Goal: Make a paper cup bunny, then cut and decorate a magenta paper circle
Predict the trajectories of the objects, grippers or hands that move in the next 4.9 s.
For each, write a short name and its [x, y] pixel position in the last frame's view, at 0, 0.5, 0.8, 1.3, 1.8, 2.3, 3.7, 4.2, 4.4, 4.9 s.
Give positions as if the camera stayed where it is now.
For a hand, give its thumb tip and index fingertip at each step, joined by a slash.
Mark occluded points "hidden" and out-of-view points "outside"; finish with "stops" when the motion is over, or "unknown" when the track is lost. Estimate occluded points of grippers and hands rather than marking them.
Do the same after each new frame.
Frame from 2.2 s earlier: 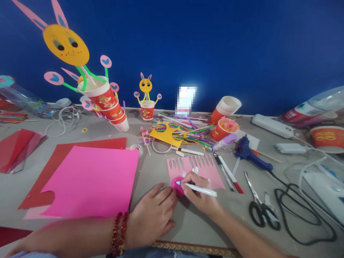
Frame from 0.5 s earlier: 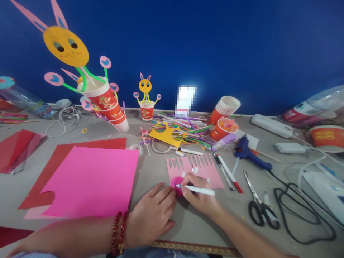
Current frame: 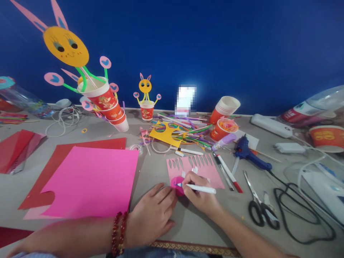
white marker with blue tip: [198, 188] [198, 187] [197, 187] [196, 187] [196, 187] [205, 183] [203, 186] stops
right hand: [185, 183]/[186, 189] [185, 181]/[185, 186] [184, 181]/[185, 186] [184, 181]/[184, 186] [183, 183]/[184, 187] [190, 179]/[191, 181] [189, 181]/[190, 186] [190, 183]/[190, 188] [191, 184]/[190, 189] [192, 184]/[192, 190]

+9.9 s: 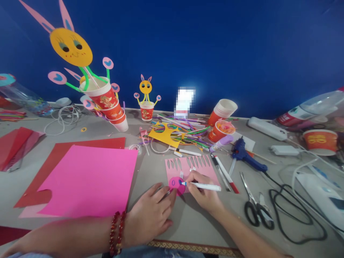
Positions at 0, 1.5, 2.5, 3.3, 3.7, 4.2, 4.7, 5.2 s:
white marker with blue tip: [202, 186] [195, 184] stops
right hand: [190, 183]/[191, 189] [183, 181]/[184, 186] stops

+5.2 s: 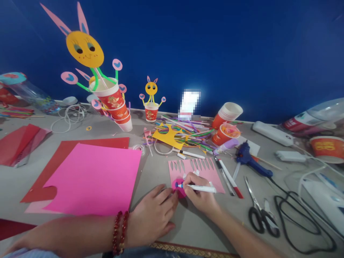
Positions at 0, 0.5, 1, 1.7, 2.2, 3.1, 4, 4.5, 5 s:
white marker with blue tip: [198, 188] [206, 181] [202, 185] [198, 187] [196, 187] [196, 188] [196, 188] [199, 186] [207, 181]
right hand: [186, 184]/[187, 190] [192, 175]/[193, 182] [189, 181]/[190, 186] [185, 182]/[186, 188] [185, 183]/[185, 188] [185, 184]/[186, 189] [185, 186]/[186, 191] [186, 182]/[187, 187] [195, 178]/[196, 184]

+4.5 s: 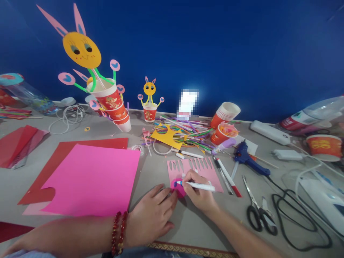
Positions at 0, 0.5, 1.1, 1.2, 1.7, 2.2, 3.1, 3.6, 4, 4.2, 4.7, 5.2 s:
white marker with blue tip: [197, 186] [205, 180] [203, 181] [204, 181] [210, 178] [221, 178] [226, 176] [222, 181] [222, 183] [219, 181] [218, 184] [207, 177]
white marker cap: [180, 156] [180, 156] [180, 156] [180, 156] [180, 156] [180, 156] [186, 159] [191, 161] [197, 171] [198, 179] [193, 184] [186, 178]
left hand: [177, 226]/[176, 201] [177, 226]/[177, 200] [177, 226]/[177, 199] [177, 226]/[178, 199] [178, 227]/[181, 200] [173, 200]/[177, 187] [184, 161]/[185, 162] [197, 164]/[195, 159] [212, 180]/[202, 175] [216, 186]/[201, 182] [211, 191]/[199, 190] [193, 183]/[188, 185]
right hand: [185, 182]/[186, 187] [193, 177]/[195, 184] [192, 178]/[194, 185] [193, 178]/[194, 185] [197, 172]/[197, 176] [213, 172]/[211, 175] [223, 172]/[219, 177] [219, 179]/[215, 180] [219, 179]/[213, 185] [215, 178]/[210, 183] [209, 181]/[204, 185] [218, 173]/[209, 184]

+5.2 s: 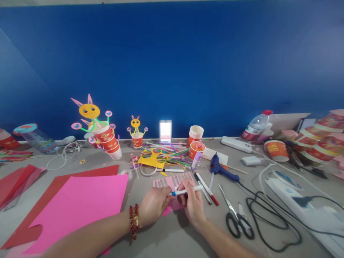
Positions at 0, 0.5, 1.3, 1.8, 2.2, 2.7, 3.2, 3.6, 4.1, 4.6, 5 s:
white marker with blue tip: [187, 191] [179, 175] [165, 174] [163, 178] stops
white marker cap: [170, 194] hidden hidden [150, 182] stops
black pen: [202, 188] [199, 184] [195, 179] [183, 193] [176, 189] [178, 194] stops
left hand: [172, 195]/[170, 199] [168, 182]/[166, 183] [154, 179]/[154, 176] [161, 233]/[166, 222] [161, 235]/[164, 224] [160, 231]/[164, 221] stops
right hand: [185, 180]/[182, 192] [189, 173]/[186, 172] [197, 181]/[191, 173] [171, 193]/[173, 191] [166, 192]/[166, 195] [167, 195]/[167, 200] stops

